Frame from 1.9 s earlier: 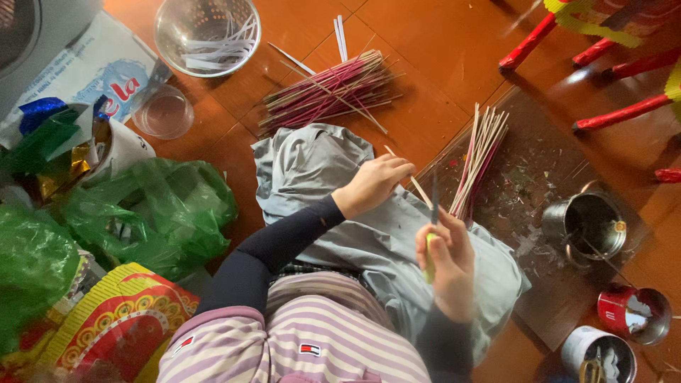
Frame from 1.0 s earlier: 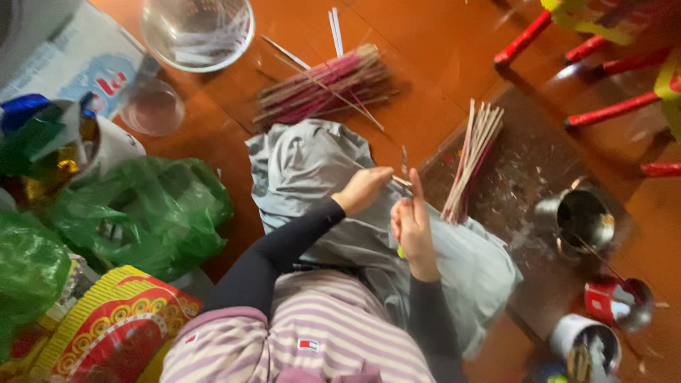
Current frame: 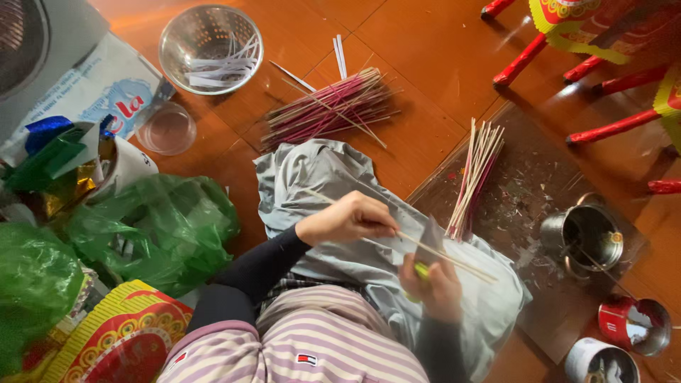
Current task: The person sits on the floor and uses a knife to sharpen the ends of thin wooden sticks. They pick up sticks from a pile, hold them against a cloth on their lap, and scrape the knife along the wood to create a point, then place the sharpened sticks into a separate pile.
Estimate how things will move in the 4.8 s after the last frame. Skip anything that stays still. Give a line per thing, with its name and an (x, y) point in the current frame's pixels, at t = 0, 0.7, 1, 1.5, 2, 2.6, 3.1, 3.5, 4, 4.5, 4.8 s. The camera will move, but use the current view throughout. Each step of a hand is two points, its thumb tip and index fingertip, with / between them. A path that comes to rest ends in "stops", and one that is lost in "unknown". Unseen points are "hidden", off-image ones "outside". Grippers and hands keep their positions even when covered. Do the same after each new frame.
knife with yellow-green handle: (425, 259) (407, 251) (405, 244) (390, 260) (401, 223) (468, 198) (436, 179) (411, 164) (379, 146) (443, 162) (502, 178)
pale wooden stick: (400, 234) (450, 247) (457, 244) (423, 233) (393, 149) (467, 175) hidden hidden hidden hidden hidden
pink wooden stick with pale tip: hidden hidden hidden hidden hidden hidden (348, 109) (353, 114) (351, 112) (411, 144) (430, 140)
left hand: (390, 235)/(395, 229) (397, 240)/(399, 235) (401, 238)/(401, 235) (401, 240)/(414, 230) (391, 168)/(398, 163) (323, 146)/(323, 145) (331, 143)/(329, 144) (330, 142)/(329, 144) (329, 142)/(328, 144) (326, 144)/(326, 141) (323, 148)/(326, 144)
right hand: (431, 260)/(419, 246) (415, 248)/(407, 240) (406, 245)/(400, 237) (388, 236)/(378, 244) (391, 220)/(372, 218) (465, 205)/(470, 201) (378, 154)/(384, 143) (372, 146)/(378, 137) (369, 146)/(367, 151) (453, 166)/(446, 174) (485, 178)/(478, 179)

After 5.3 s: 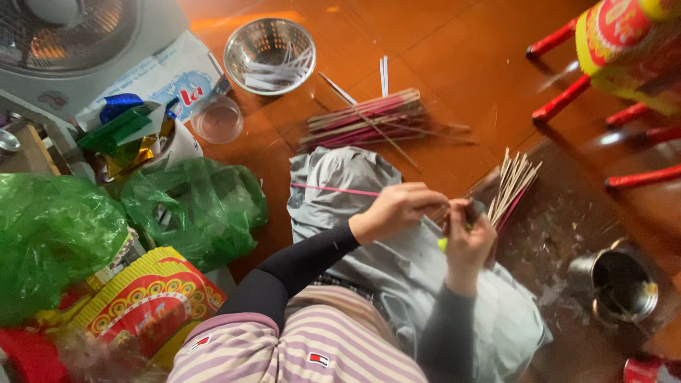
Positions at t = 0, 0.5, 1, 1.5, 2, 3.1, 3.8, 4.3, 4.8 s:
knife with yellow-green handle: (462, 220) (442, 215) (434, 218) (433, 219) (431, 220) (425, 240) (412, 301) (416, 296) (411, 288)
pink wooden stick with pale tip: (375, 195) (371, 197) (369, 192) (367, 190) (369, 189) (361, 201) (347, 247) (345, 247) (369, 259)
left hand: (437, 209)/(446, 200) (408, 191)/(418, 187) (409, 194)/(418, 189) (412, 200)/(415, 194) (412, 198)/(414, 192) (409, 216)/(408, 214) (407, 289)/(401, 283) (404, 278)/(405, 276) (403, 280)/(408, 276)
right hand: (456, 203)/(450, 202) (455, 211)/(436, 184) (447, 217)/(423, 204) (448, 219)/(423, 194) (445, 219)/(419, 200) (437, 248)/(419, 219) (414, 301)/(402, 285) (433, 296)/(415, 267) (421, 289)/(398, 282)

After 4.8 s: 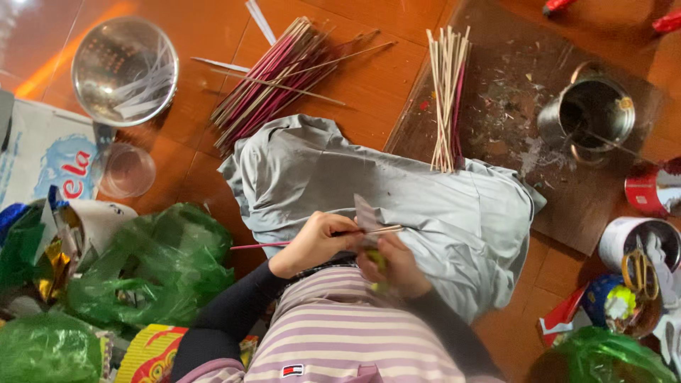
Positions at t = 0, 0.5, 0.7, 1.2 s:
knife with yellow-green handle: (371, 240) (375, 236) (391, 230) (391, 229)
pink wooden stick with pale tip: (317, 239) (346, 234) (359, 225) (380, 221)
right hand: (380, 236)/(358, 241) (384, 230)/(365, 238) (403, 224)/(382, 229) (407, 218)/(382, 212)

